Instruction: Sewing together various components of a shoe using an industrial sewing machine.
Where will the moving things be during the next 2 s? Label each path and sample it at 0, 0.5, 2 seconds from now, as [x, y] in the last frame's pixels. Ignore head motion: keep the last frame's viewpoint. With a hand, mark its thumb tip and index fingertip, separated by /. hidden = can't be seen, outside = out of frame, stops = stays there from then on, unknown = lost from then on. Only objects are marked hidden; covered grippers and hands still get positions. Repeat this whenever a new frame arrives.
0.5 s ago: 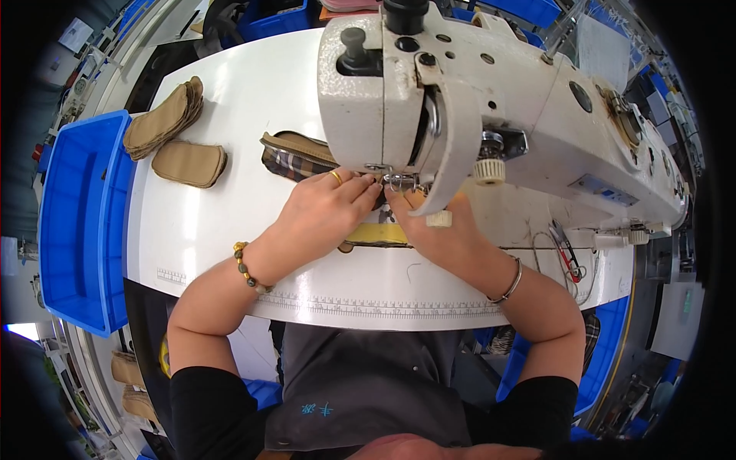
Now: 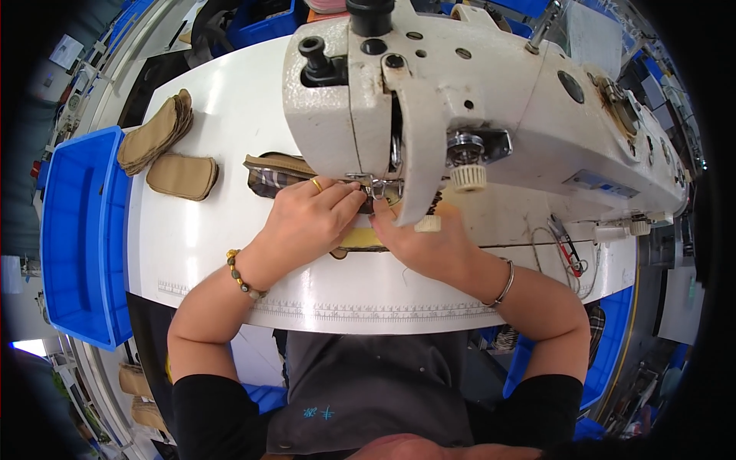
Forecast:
left hand: [345, 215]/[356, 194] [344, 217]/[357, 196] [342, 198]/[356, 177]

